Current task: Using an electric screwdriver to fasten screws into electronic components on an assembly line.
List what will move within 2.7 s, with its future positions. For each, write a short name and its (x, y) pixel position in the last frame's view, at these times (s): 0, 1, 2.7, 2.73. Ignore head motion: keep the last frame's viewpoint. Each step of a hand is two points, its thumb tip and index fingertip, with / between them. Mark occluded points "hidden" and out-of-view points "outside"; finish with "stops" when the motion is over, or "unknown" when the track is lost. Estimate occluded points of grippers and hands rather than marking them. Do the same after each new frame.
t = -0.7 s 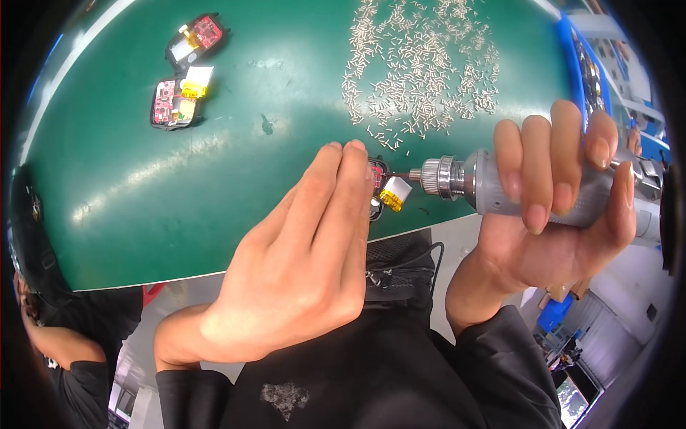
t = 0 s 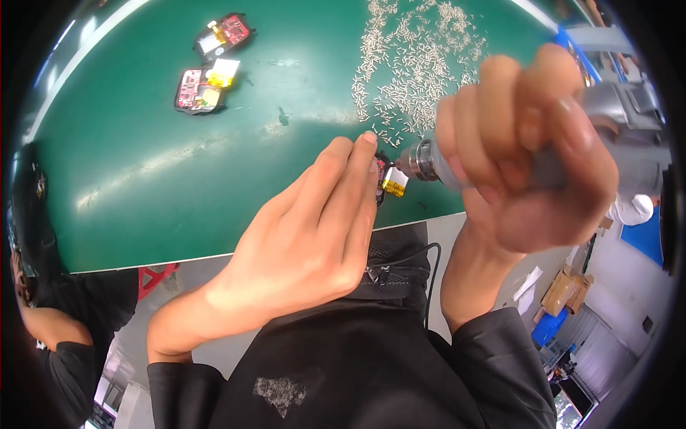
grey electric screwdriver: (525, 163) (538, 174) (547, 176) (545, 175)
left hand: (330, 214)/(353, 164) (254, 16)/outside outside outside
right hand: (592, 119)/(545, 137) (554, 162)/(542, 165) (551, 169)/(543, 166) (550, 168)/(543, 165)

